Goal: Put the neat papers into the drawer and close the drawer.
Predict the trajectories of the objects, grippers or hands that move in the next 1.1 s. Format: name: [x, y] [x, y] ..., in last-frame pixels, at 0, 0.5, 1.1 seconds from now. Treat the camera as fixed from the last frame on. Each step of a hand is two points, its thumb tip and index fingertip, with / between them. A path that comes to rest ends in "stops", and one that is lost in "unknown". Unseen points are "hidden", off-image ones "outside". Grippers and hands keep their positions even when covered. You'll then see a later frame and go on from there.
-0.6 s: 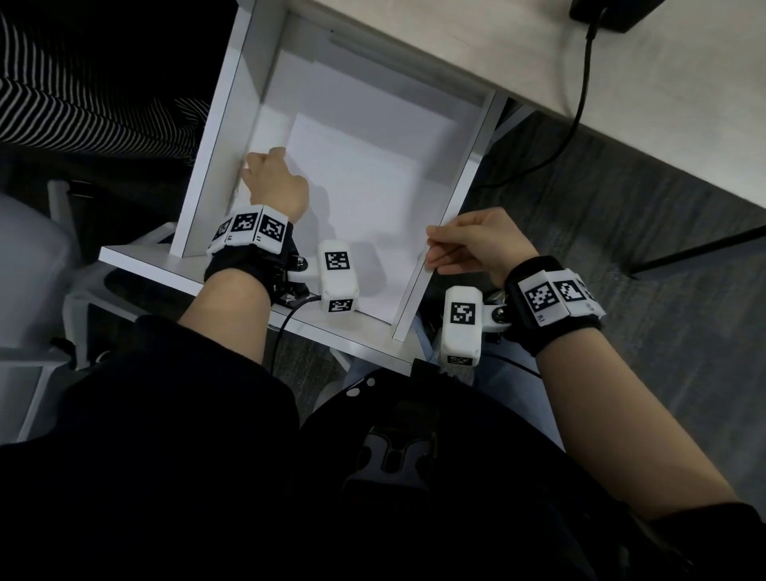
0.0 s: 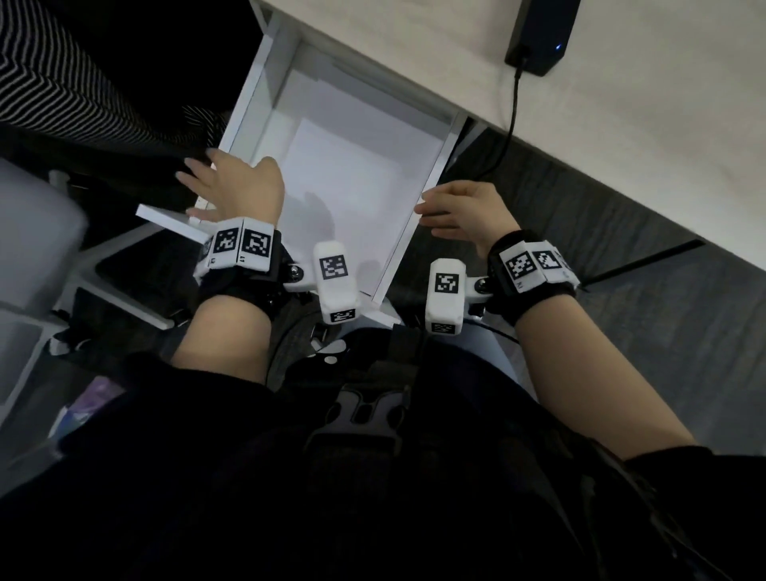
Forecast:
white desk drawer: [333, 186] [330, 181] [350, 127]
left hand: [259, 173]/[212, 156] [286, 239]/[290, 246] [340, 181]/[349, 168]
right hand: [425, 197]/[420, 197] [435, 219]/[431, 219] [502, 148]/[499, 136]

